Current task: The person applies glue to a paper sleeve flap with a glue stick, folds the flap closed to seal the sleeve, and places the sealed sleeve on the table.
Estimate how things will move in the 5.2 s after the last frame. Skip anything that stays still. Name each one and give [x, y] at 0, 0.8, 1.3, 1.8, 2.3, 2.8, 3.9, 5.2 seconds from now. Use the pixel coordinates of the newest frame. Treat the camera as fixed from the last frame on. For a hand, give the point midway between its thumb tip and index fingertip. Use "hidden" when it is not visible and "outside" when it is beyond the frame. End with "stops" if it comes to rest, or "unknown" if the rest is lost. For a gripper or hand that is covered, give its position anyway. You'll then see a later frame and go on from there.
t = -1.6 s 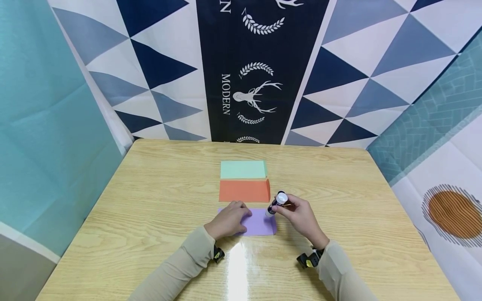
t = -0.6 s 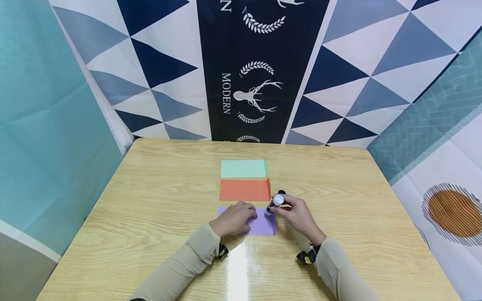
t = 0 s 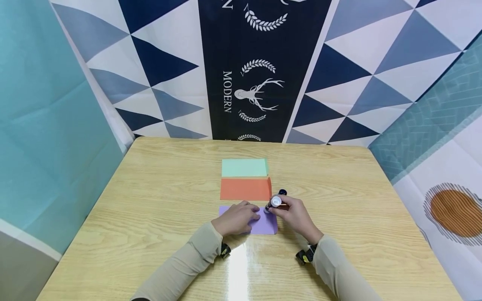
black and white glue stick: [273, 205] [274, 220] [274, 220] [272, 206] [273, 218] [274, 221] [272, 201] [274, 223]
right hand: [277, 206] [277, 224] [278, 223] [276, 208] [277, 220] [278, 226] [278, 203] [279, 226]

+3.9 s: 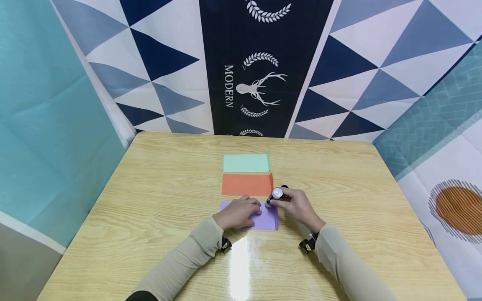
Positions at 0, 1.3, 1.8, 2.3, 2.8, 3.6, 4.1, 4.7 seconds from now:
black and white glue stick: [274, 197] [276, 220] [288, 203] [294, 195] [294, 199] [297, 201] stops
left hand: [266, 220] [266, 220] [266, 220] [268, 214] [273, 209] [277, 212] stops
right hand: [279, 200] [280, 223] [292, 205] [301, 195] [300, 199] [302, 200] stops

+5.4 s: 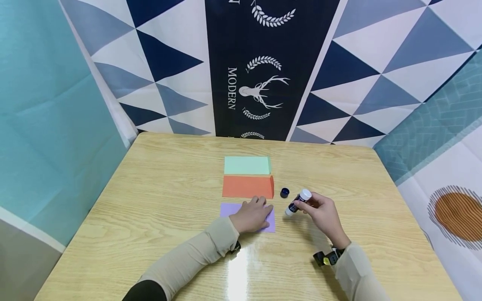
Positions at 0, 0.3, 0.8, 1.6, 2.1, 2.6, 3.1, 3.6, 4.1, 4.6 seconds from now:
left hand: [279, 216] [280, 216] [277, 221] [277, 220] [277, 220] [277, 225] [277, 224] [280, 223] [277, 218] [282, 228]

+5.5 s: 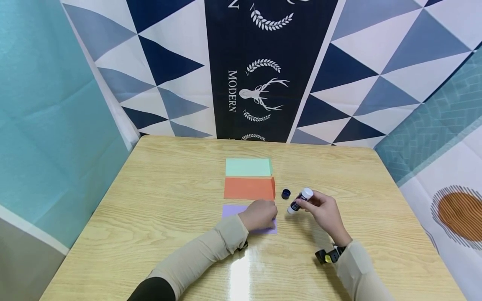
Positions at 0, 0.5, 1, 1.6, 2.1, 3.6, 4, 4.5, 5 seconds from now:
left hand: [280, 222] [279, 213] [276, 220] [277, 220] [277, 223] [264, 188] [266, 190] stops

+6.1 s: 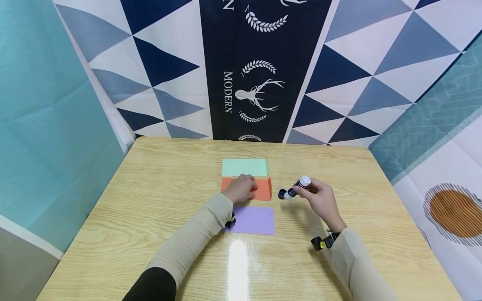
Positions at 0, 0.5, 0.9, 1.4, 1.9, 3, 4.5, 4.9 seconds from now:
black and white glue stick: [297, 188] [294, 176] [283, 170] [269, 173] [267, 176] [270, 188] [267, 174] [265, 175]
right hand: [303, 186] [299, 173] [288, 168] [274, 174] [272, 177] [275, 190] [271, 176] [270, 177]

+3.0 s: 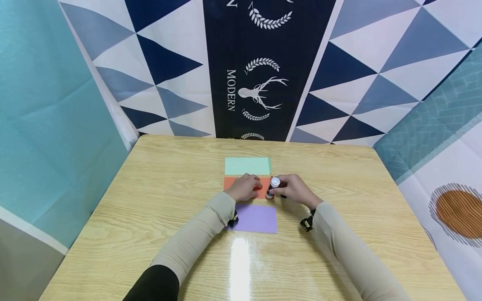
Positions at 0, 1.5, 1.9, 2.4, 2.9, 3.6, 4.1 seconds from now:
black and white glue stick: [273, 187] [270, 173] [268, 174] [270, 181] [271, 188] [283, 182] [278, 180]
right hand: [278, 189] [274, 175] [273, 176] [274, 184] [275, 191] [288, 181] [282, 181]

